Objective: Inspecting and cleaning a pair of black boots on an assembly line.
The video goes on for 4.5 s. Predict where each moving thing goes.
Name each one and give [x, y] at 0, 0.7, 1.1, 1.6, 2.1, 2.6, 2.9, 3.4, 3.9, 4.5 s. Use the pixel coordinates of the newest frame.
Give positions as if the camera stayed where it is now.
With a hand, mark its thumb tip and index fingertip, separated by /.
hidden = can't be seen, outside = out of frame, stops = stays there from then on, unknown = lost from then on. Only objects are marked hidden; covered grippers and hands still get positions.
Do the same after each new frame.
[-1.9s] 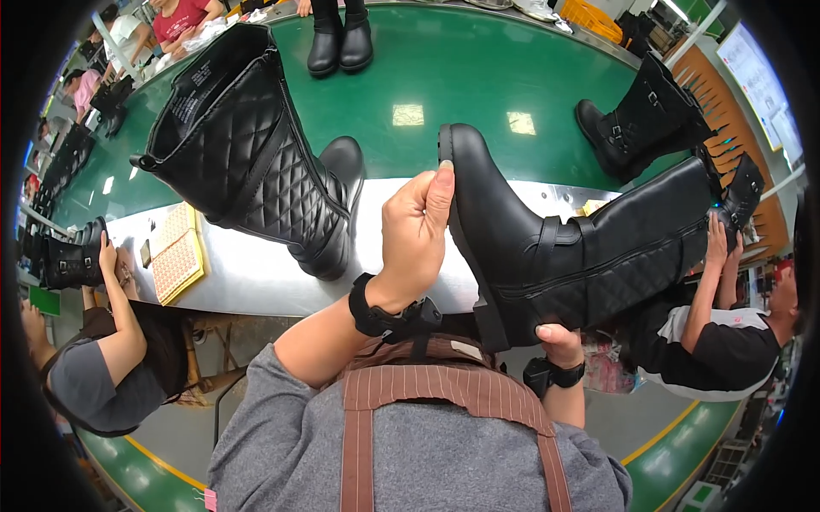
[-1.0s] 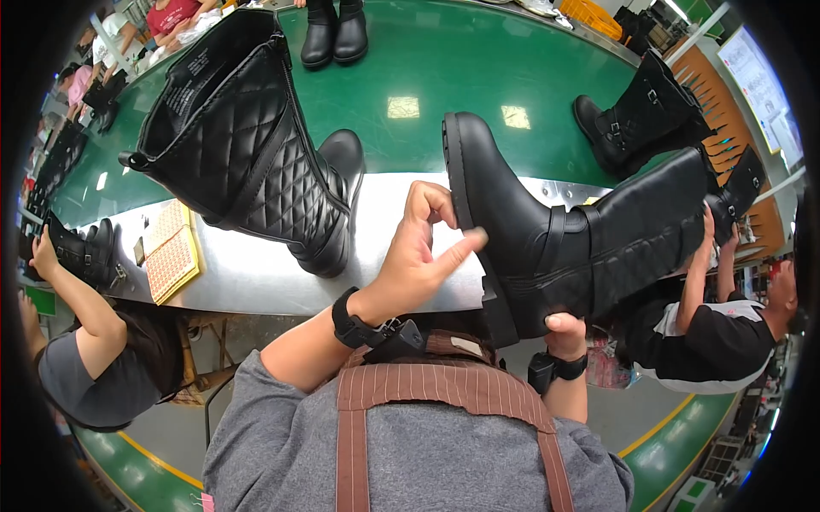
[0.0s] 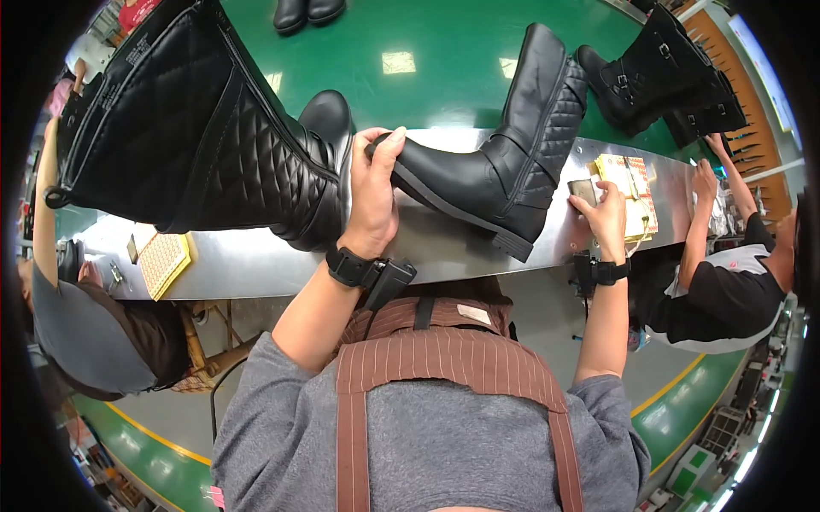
black quilted tall boot: [512, 160] [534, 153] [535, 154] [535, 155] [537, 160] [540, 157] [541, 155] [540, 152] [537, 154] [516, 163]
tan rubber cleaning block: [583, 193] [481, 205] [489, 212] [493, 227] [499, 252] [490, 237] [518, 223] [491, 217] [497, 229] [611, 184]
left hand: [394, 135]/[390, 135] [437, 140]/[415, 137] stops
right hand: [572, 200]/[599, 186] [466, 213]/[484, 205] [471, 228]/[491, 222] [480, 236]/[498, 230] [484, 250]/[494, 241] [472, 243]/[492, 242] [491, 230]/[513, 235] [470, 229]/[492, 225] [479, 238]/[501, 241] [602, 184]/[600, 187]

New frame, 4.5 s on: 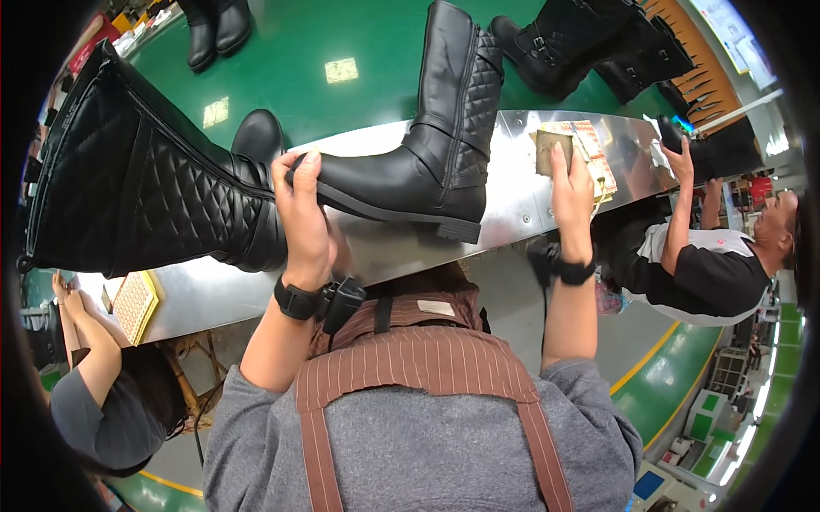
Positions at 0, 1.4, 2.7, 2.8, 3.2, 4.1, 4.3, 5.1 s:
black quilted tall boot: [442, 147] [499, 96] [494, 119] [488, 116] [232, 162] [518, 136] [498, 41] [392, 13]
black quilted tall boot: [160, 192] [149, 179] [167, 221] [177, 231] [81, 323] [463, 200] [444, 156] [260, 36]
tan rubber cleaning block: [553, 151] hidden hidden hidden [535, 151] stops
left hand: [307, 158]/[307, 154] [259, 231]/[250, 210] [308, 223]/[306, 201] [323, 212]/[323, 198] [317, 220]/[308, 194] [271, 126]/[317, 111] [270, 122]/[313, 112] [235, 132]/[267, 109]
right hand: [543, 152]/[544, 156] [435, 199]/[434, 164] [375, 203]/[369, 173] [344, 210]/[350, 149] [365, 135]/[364, 100] [397, 97]/[358, 103] [403, 100]/[365, 104] [429, 88]/[398, 84]

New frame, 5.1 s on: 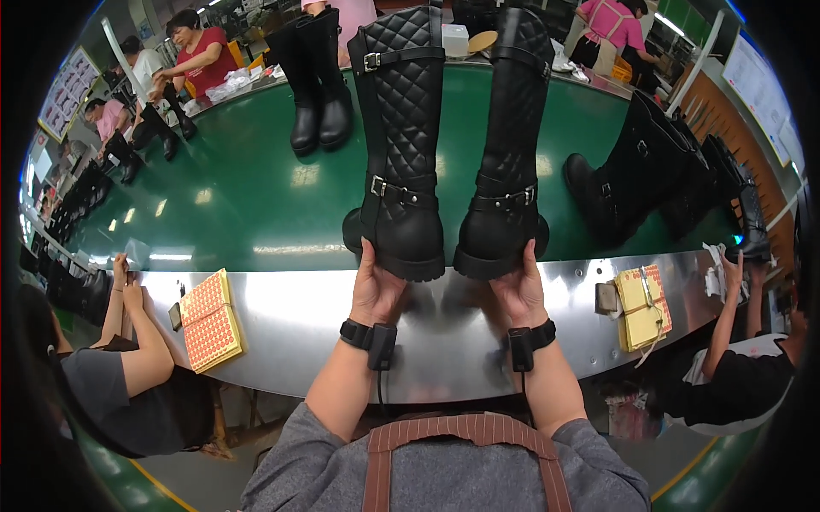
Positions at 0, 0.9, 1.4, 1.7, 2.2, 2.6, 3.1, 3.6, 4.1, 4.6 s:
black quilted tall boot: [510, 160] [490, 157] [494, 158] [491, 163] [523, 183] [610, 361] [513, 262] [534, 282] [516, 246] [442, 94]
black quilted tall boot: [401, 160] [401, 152] [400, 153] [404, 154] [431, 181] [590, 274] [519, 141] [504, 195] [479, 184] [485, 92]
left hand: [361, 240]/[389, 223] [365, 242]/[388, 228] [365, 243]/[387, 226] [366, 241]/[393, 227] [408, 247]/[418, 226] [461, 279]/[491, 288] [470, 337]/[461, 260] [470, 339]/[474, 284] [470, 318]/[454, 242] [387, 252]/[397, 249]
right hand: [533, 240]/[506, 228] [526, 241]/[503, 234] [529, 242]/[505, 232] [529, 243]/[501, 233] [490, 295]/[513, 224] [518, 267]/[485, 268] [507, 321]/[535, 253] [626, 309]/[623, 263] [599, 204]/[630, 171] outside

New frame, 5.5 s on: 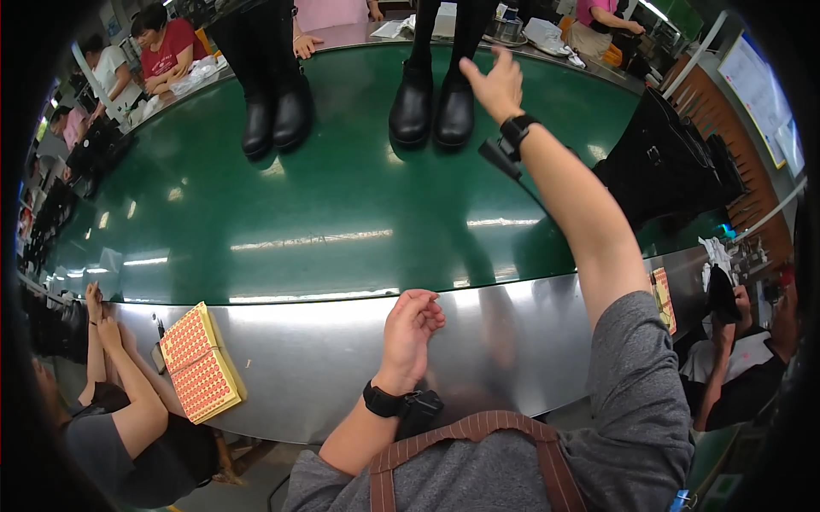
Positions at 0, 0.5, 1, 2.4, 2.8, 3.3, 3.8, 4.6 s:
black quilted tall boot: [415, 83] [415, 83] [415, 83] [427, 82] [433, 355] [230, 354] [358, 358] [356, 370]
black quilted tall boot: [456, 83] [450, 76] [448, 79] [476, 89] [503, 320] [241, 223] [376, 284] [377, 279]
left hand: [422, 297]/[431, 298] [431, 303]/[439, 305] [428, 303]/[437, 305] [416, 282]/[408, 272] [427, 343]/[369, 270] [370, 378]/[338, 330] [359, 383]/[330, 346] [377, 397]/[352, 370]
right hand: [457, 66]/[494, 50] [436, 139]/[467, 98] [438, 141]/[469, 114] outside [599, 302]/[603, 272] [629, 482]/[627, 474] [670, 314]/[670, 315] [631, 280]/[629, 274]

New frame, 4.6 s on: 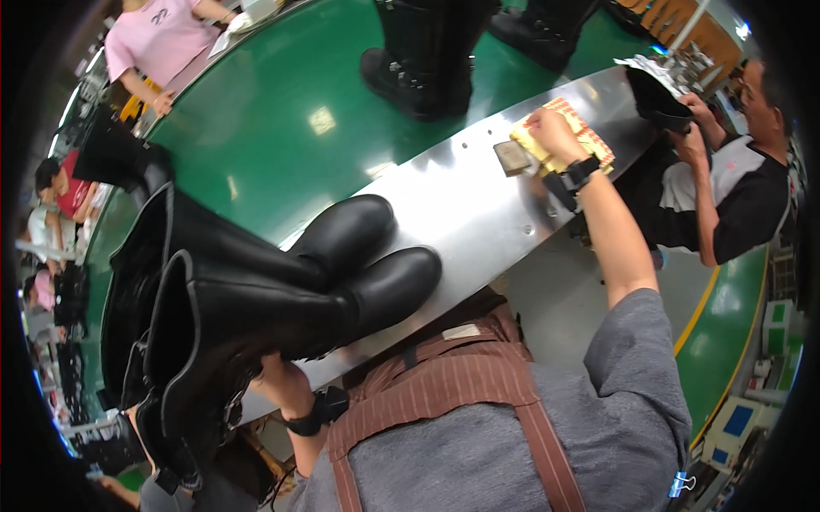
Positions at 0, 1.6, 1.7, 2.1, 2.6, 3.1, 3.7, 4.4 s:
black quilted tall boot: [269, 333] [266, 222] [268, 235] [158, 242] [322, 87] [232, 60] [203, 57] [203, 57]
black quilted tall boot: [243, 253] [253, 218] [306, 252] [334, 252] [270, 124] [224, 73] [191, 84] [191, 84]
pair of black buckled boots: [423, 58] [423, 58] [423, 58] [423, 58] [423, 58] [423, 58] [423, 58] [388, 54]
left hand: [266, 346]/[243, 331] [299, 267]/[262, 256] [422, 298]/[356, 271] [457, 317]/[378, 245] [226, 273]/[213, 269] [244, 279]/[241, 278] [251, 277]/[250, 276] [256, 266]/[255, 265]
right hand: [533, 127]/[529, 123] [262, 366]/[179, 132] [257, 365]/[138, 209] [346, 290]/[218, 164] outside [230, 27]/[223, 10] [206, 44]/[209, 11] [364, 22]/outside

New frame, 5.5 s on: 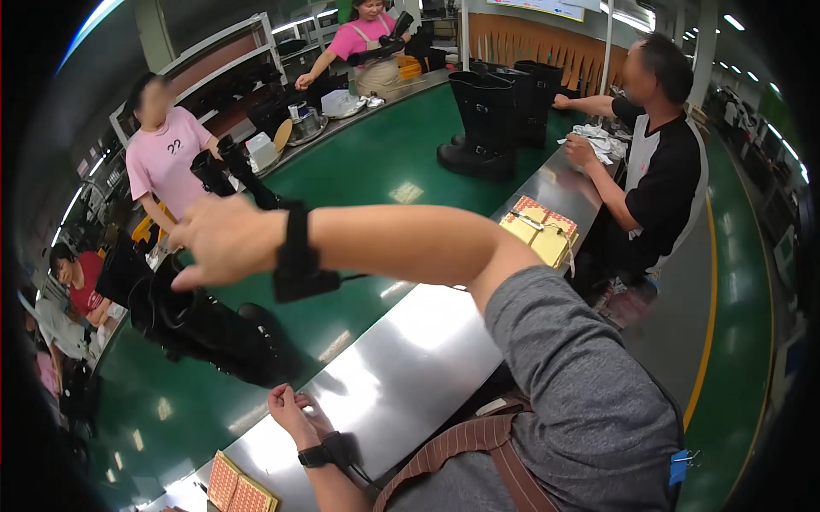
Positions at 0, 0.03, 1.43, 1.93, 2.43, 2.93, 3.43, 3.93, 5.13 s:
black quilted tall boot: [480, 125] [480, 125] [420, 239] [392, 297] [278, 371] [271, 373] [285, 365] [332, 414] [280, 386]
black quilted tall boot: [515, 100] [515, 100] [477, 250] [468, 255] [468, 232] [487, 228] [497, 227] stops
left hand: [286, 386]/[284, 386] [286, 387]/[284, 387] [462, 336]/[374, 280] [444, 358]/[369, 324] [328, 401]/[321, 389] [328, 414]/[313, 396] [301, 398]/[250, 386] outside [394, 407]/[375, 401]
right hand: [183, 287]/[183, 250] [211, 252]/[208, 213] [432, 180]/[452, 154] [534, 318]/[544, 180] [455, 323]/[463, 289] [501, 278]/[501, 267] [466, 335]/[434, 317] [352, 343]/[340, 341] [387, 384]/[403, 392]

